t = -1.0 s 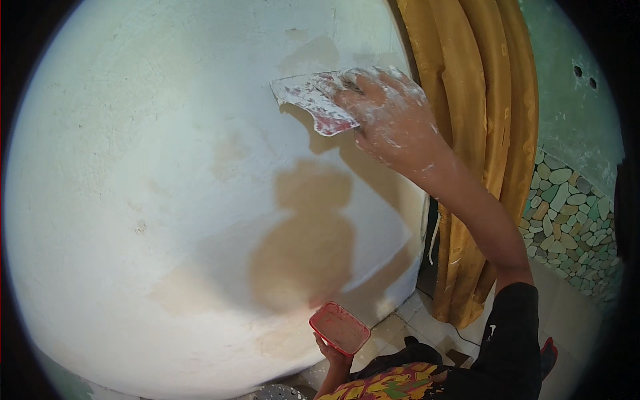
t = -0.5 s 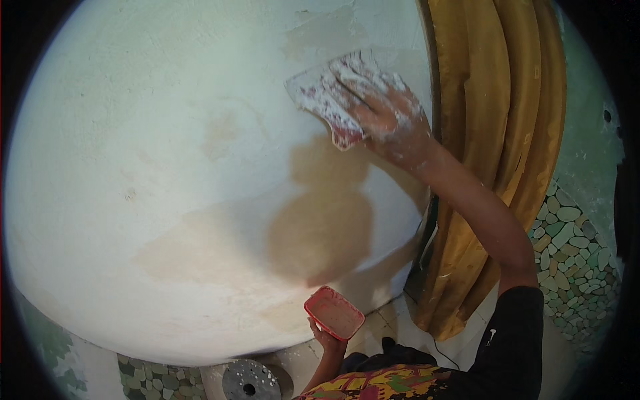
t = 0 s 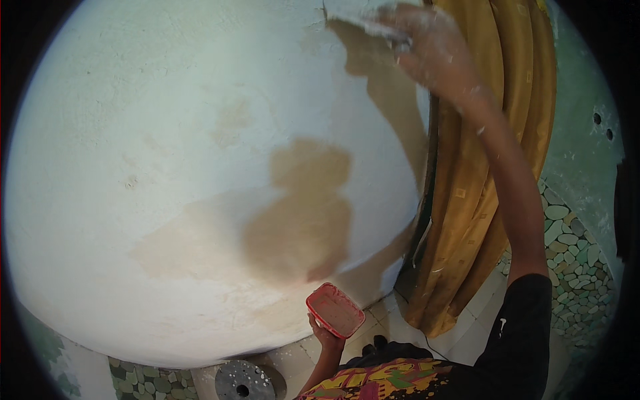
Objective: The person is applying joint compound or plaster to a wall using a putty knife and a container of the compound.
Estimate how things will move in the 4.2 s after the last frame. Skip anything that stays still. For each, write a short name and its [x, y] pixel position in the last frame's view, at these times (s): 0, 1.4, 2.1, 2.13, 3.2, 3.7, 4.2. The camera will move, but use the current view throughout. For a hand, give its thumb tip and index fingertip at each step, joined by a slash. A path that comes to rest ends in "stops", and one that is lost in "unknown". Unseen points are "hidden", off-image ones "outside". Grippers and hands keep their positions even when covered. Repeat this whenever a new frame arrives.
plaster-covered putty scraper: [368, 28] [392, 36] [345, 55] [341, 75] [308, 84] [311, 80] [397, 67]
right hand: [405, 46]/[383, 24] [395, 64]/[376, 33] [380, 87]/[359, 52] [374, 98]/[353, 65] [348, 100]/[318, 79] [343, 103]/[311, 69] [416, 93]/[401, 65]

